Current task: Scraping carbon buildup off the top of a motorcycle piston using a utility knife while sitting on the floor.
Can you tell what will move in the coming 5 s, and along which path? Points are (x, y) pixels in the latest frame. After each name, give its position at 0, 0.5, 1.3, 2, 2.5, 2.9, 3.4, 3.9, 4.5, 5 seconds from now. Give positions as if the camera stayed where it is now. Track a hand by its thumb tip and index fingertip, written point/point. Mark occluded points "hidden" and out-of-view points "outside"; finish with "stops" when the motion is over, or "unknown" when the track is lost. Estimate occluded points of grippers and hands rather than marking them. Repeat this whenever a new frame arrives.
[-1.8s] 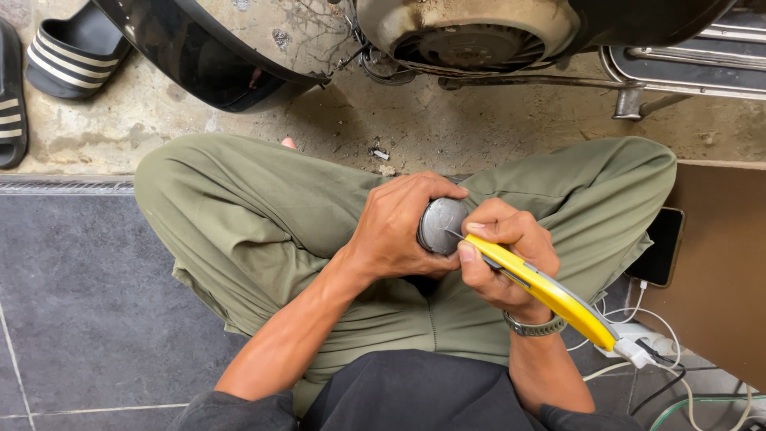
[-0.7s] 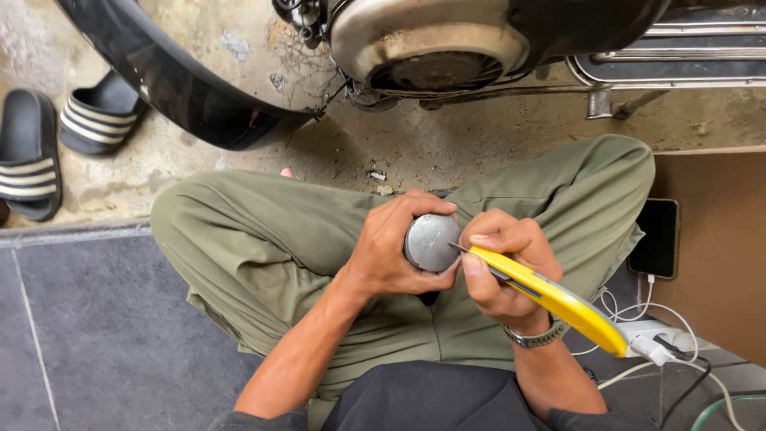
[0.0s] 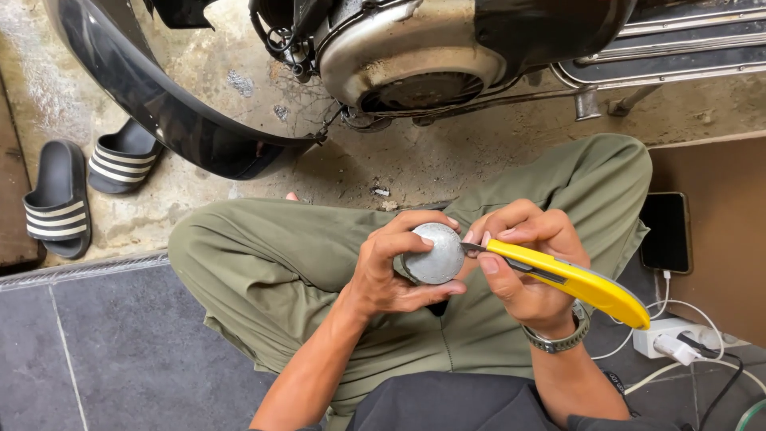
gray metal piston: (433, 254) (424, 251) (415, 251) (412, 250) (410, 249) (411, 249) (411, 249) (410, 249) (420, 256) (421, 255)
yellow and gray utility knife: (563, 274) (544, 282) (511, 290) (501, 291) (500, 292) (496, 298) (491, 307) (491, 308) (526, 293) (520, 296)
left hand: (464, 285)/(430, 244) (455, 287)/(422, 214) (449, 260)/(426, 215) (447, 258)/(421, 215) (445, 257)/(420, 215) (447, 255)/(421, 215) (444, 257)/(422, 215) (445, 263)/(421, 216) (450, 261)/(430, 221) (450, 262)/(431, 221)
right hand: (486, 256)/(511, 240) (462, 263)/(485, 244) (439, 255)/(452, 248) (429, 254)/(441, 246) (430, 253)/(442, 246) (427, 258)/(439, 249) (426, 265)/(436, 255) (425, 268)/(435, 258) (451, 255)/(468, 248) (444, 256)/(460, 250)

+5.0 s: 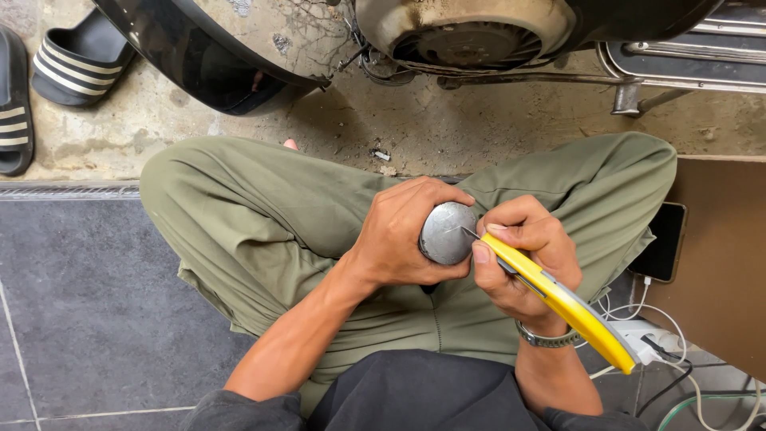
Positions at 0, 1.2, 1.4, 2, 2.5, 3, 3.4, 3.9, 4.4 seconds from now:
yellow and gray utility knife: (557, 295) (552, 300) (551, 302) (551, 298) (549, 306) (551, 301) (542, 306) (539, 312) (551, 303)
right hand: (475, 238)/(493, 235) (465, 251)/(479, 244) (461, 255)/(478, 248) (466, 252)/(480, 243) (465, 252)/(483, 245) (474, 239)/(493, 232) (466, 245)/(485, 238) (457, 257)/(474, 247) (475, 240)/(491, 235)

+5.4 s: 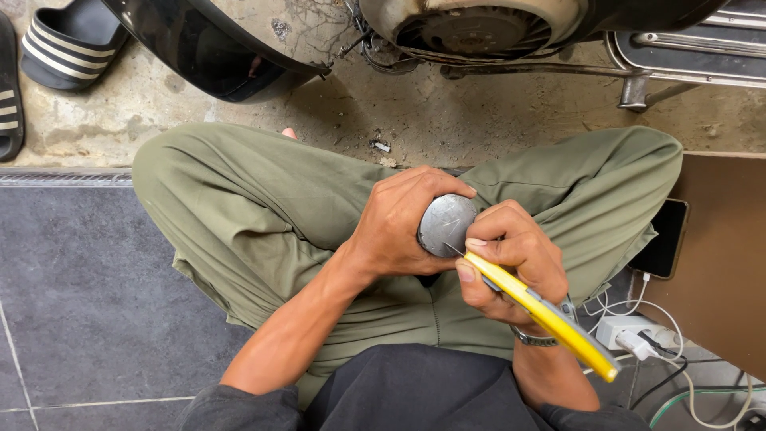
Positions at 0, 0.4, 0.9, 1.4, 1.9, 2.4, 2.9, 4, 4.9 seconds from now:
yellow and gray utility knife: (539, 308) (556, 298) (551, 300) (543, 307) (546, 302) (551, 301) (554, 296) (551, 291) (552, 288)
right hand: (454, 256)/(469, 246) (479, 238)/(494, 230) (474, 237)/(490, 232) (463, 251)/(480, 241) (462, 255)/(473, 244) (464, 253)/(477, 243) (471, 245)/(483, 235) stops

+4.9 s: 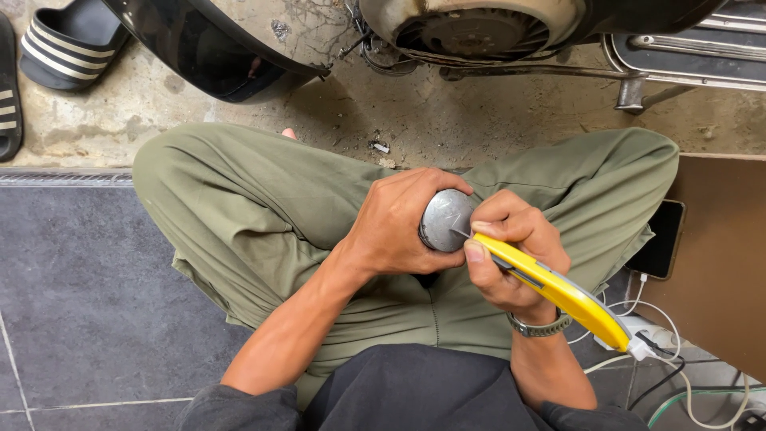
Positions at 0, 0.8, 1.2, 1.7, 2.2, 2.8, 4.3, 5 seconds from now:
gray metal piston: (448, 220) (446, 221) (446, 222) (447, 222) (447, 223) (439, 222) (457, 128) (458, 96)
yellow and gray utility knife: (551, 284) (553, 283) (554, 281) (554, 282) (557, 276) (588, 278) (644, 136) (609, 93)
left hand: (466, 240)/(468, 187) (466, 239)/(467, 191) (465, 238)/(465, 190) (464, 239)/(465, 191) (464, 239)/(466, 192) (464, 245)/(461, 192) (474, 163)/(469, 84) (484, 117)/(471, 46)
right hand: (467, 238)/(480, 233) (465, 240)/(477, 233) (470, 235)/(480, 232) (471, 234)/(484, 230) (472, 238)/(484, 234) (514, 227)/(528, 220) (545, 132)/(571, 87) (505, 111)/(525, 48)

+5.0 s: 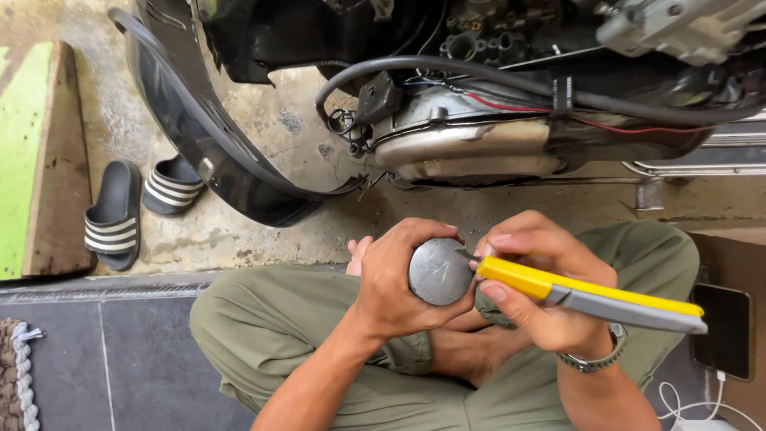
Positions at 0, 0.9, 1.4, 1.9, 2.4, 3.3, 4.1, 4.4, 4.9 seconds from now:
yellow and gray utility knife: (586, 297) (581, 332) (590, 311) (578, 320) (577, 319) (582, 319) (578, 319) stops
right hand: (487, 288)/(499, 242) (481, 296)/(482, 273) (479, 303)/(482, 275) (463, 304)/(473, 281) (464, 303)/(471, 282) (466, 303)/(475, 285) (467, 297)/(475, 279) stops

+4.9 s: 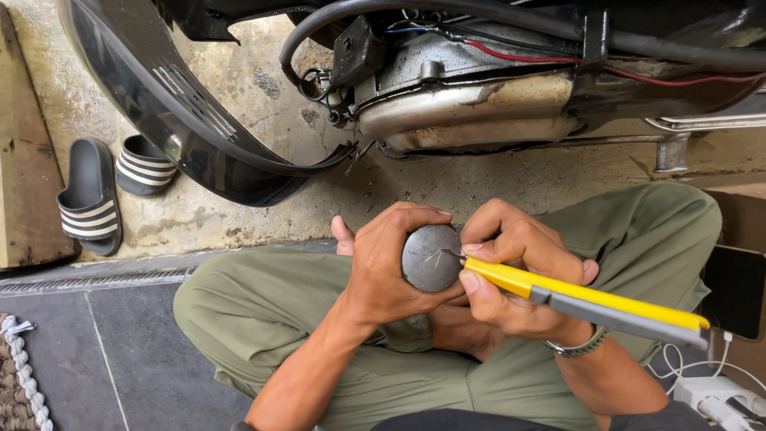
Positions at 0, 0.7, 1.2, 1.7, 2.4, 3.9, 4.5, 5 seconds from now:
gray metal piston: (432, 257) (434, 257) (435, 254) (434, 254) (435, 254) (433, 255) (437, 266) (453, 321)
yellow and gray utility knife: (578, 300) (583, 290) (583, 293) (584, 291) (581, 289) (581, 289) (595, 314) (617, 393)
left hand: (468, 274)/(440, 220) (469, 269)/(440, 218) (468, 263)/(440, 217) (471, 269)/(440, 216) (470, 269)/(440, 217) (468, 270)/(440, 217) (473, 281)/(446, 226) (494, 330)/(467, 285)
right hand: (465, 279)/(477, 263) (467, 276)/(479, 257) (465, 277)/(482, 262) (465, 277)/(482, 259) (465, 271)/(481, 258) (466, 277)/(480, 261) (472, 297)/(488, 283) (491, 358)/(512, 353)

